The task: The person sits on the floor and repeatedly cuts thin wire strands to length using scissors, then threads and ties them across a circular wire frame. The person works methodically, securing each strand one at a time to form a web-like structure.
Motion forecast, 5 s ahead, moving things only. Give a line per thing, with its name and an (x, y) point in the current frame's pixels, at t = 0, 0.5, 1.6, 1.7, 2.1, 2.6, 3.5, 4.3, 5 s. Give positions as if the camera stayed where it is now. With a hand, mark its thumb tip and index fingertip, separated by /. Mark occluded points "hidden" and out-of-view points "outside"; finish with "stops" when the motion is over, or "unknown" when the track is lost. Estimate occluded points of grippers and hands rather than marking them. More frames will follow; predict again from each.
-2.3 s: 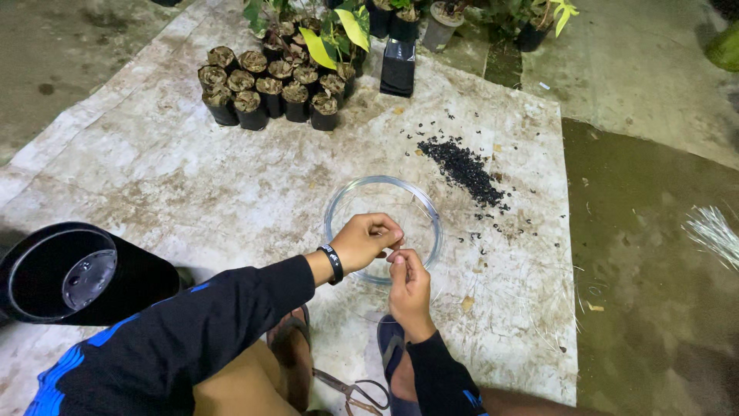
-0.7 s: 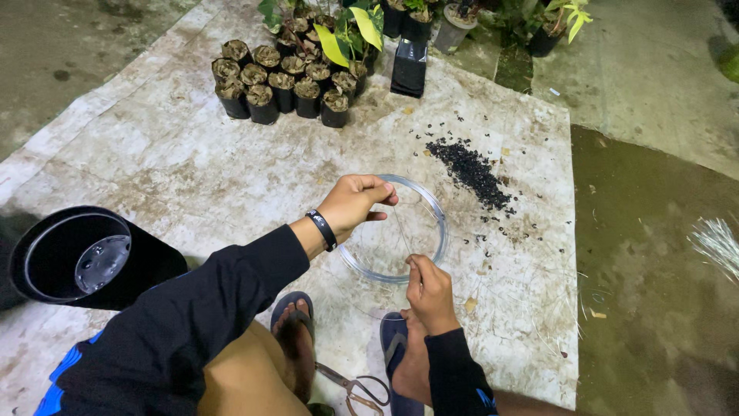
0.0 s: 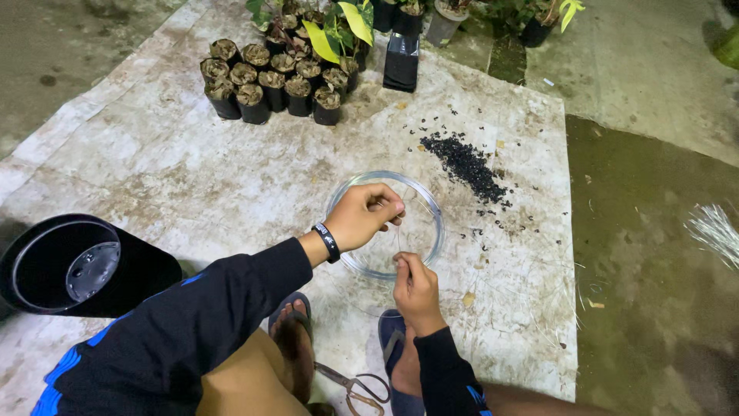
thin silver wire strands: (401, 236) (396, 228) (372, 185) (371, 182) (368, 188) (376, 208) (351, 219) stops
left hand: (401, 208)/(400, 212) (393, 186)/(398, 192) (373, 185)/(374, 185) (372, 186)/(373, 186) (368, 185)/(367, 188) (374, 193)/(373, 193) (364, 183)/(366, 185) (366, 178)/(369, 181) (372, 192)/(374, 195)
right hand: (401, 260)/(397, 258) (395, 264)/(391, 266) (454, 257)/(449, 252) (454, 255)/(449, 251) (444, 222)/(438, 219) (372, 241)/(369, 231) (329, 273)/(326, 269) (344, 261)/(339, 260) (363, 251)/(358, 242)

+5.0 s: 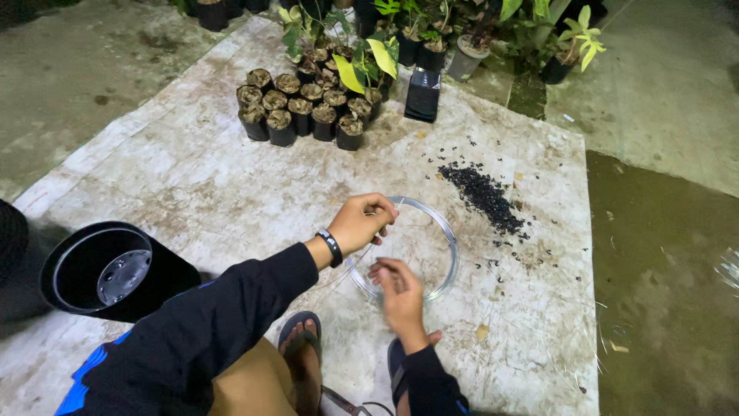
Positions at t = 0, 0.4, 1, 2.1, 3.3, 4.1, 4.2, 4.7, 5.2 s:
thin silver wire strands: (372, 240) (439, 252) (441, 262) (434, 258) (432, 265) stops
left hand: (393, 213)/(395, 217) (435, 264)/(434, 264) (436, 273)/(434, 273) (431, 264)/(434, 254) (431, 268)/(427, 270) stops
right hand: (381, 269)/(377, 260) (446, 255)/(441, 253) (449, 259)/(443, 258) (440, 260)/(438, 258) (436, 262)/(435, 262) (437, 260)/(436, 261) (437, 259)/(436, 260) (435, 258)/(435, 259) (441, 261)/(439, 256)

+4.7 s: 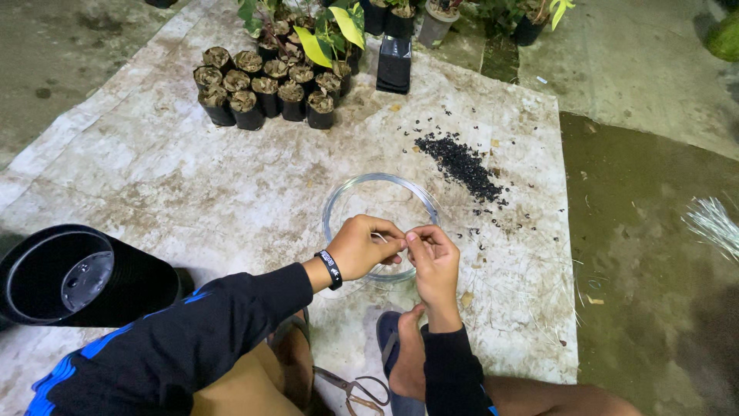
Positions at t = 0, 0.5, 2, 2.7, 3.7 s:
thin silver wire strands: (404, 239) (407, 241) (408, 247) (408, 248) (395, 260)
left hand: (403, 244)/(404, 246) (405, 245)/(406, 247) (404, 250)/(405, 252) (403, 249)/(404, 249) (390, 264)/(389, 265)
right hand: (410, 235)/(410, 235) (415, 237)/(414, 232) (418, 235)/(415, 238) (421, 233)/(419, 234) (471, 230)/(469, 235)

